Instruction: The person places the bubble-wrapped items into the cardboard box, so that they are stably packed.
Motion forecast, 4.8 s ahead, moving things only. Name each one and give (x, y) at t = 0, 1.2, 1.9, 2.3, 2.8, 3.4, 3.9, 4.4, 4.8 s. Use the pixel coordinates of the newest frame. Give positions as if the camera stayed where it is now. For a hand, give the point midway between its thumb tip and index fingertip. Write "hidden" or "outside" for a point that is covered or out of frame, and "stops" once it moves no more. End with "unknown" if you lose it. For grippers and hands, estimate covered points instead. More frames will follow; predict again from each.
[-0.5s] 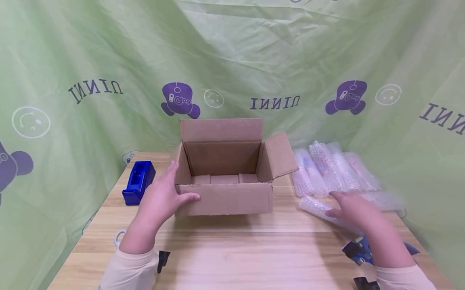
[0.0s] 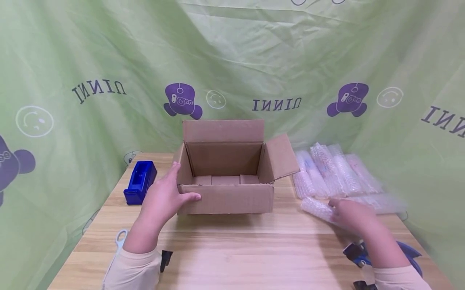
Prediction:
slim white bubble-wrapped item: (331, 215) (293, 108) (230, 119) (223, 135) (224, 149) (225, 157) (227, 181) stops
right hand: (336, 218) (306, 106) (237, 115) (225, 131) (224, 145) (226, 155) (227, 151) (251, 138) (286, 126)

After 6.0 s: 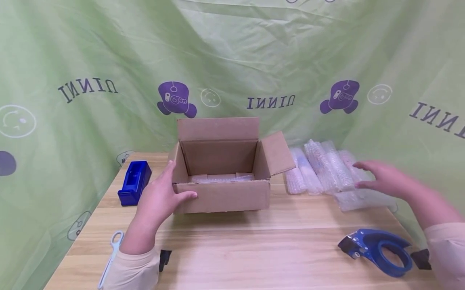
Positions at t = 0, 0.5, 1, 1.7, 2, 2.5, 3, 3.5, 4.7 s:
flat whitish bubble-wrapped item: (365, 199) (365, 199) (362, 197) (363, 197) (362, 191) (349, 169) (324, 142) (279, 131) (220, 166)
right hand: (356, 176) (359, 195) (358, 200) (359, 200) (360, 191) (349, 167) (324, 142) (277, 131) (216, 166)

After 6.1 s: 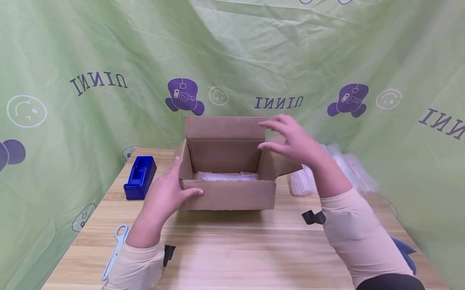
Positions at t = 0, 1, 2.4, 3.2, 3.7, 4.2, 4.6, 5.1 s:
yellow-pink bubble-wrapped item: (299, 178) (299, 178) (297, 174) (301, 172) (307, 163) (313, 138) (305, 116) (270, 113)
right hand: (260, 137) (308, 156) (298, 180) (304, 176) (312, 168) (323, 148) (318, 128) (289, 120)

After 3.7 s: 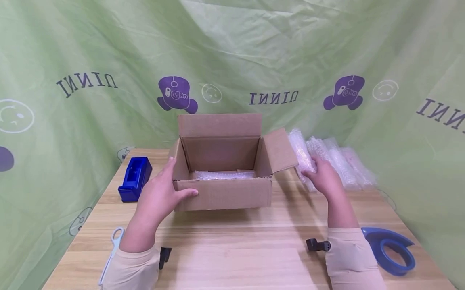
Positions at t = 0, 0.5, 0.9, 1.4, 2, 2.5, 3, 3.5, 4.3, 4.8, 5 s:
yellow-pink bubble-wrapped item: (303, 160) (308, 134) (299, 112) (263, 110) (230, 133) (226, 150) (228, 165) stops
right hand: (308, 164) (319, 143) (313, 124) (283, 116) (249, 132) (241, 147) (240, 153) (278, 115) (310, 156) (308, 166) (309, 169)

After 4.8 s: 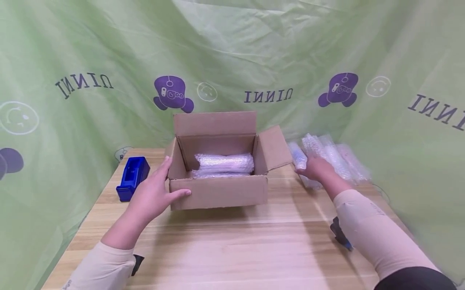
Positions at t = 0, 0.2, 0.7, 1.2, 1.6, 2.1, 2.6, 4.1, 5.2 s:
blue-lilac bubble-wrapped item: (304, 164) (303, 164) (305, 163) (308, 137) (295, 116) (257, 113) (222, 147) (222, 173) (222, 173)
right hand: (303, 163) (305, 166) (309, 163) (320, 142) (312, 126) (278, 119) (241, 147) (264, 131) (320, 156)

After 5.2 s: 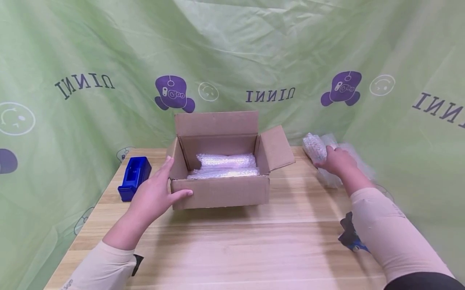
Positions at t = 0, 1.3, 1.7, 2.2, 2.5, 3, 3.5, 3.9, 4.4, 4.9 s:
large multicolored bubble-wrapped item: (321, 159) (326, 159) (320, 144) (301, 127) (300, 120) (276, 116) (235, 152) (226, 164) (220, 166) (221, 166)
right hand: (323, 155) (334, 158) (331, 144) (318, 127) (317, 119) (297, 115) (251, 144) (239, 159) (240, 167) (244, 164)

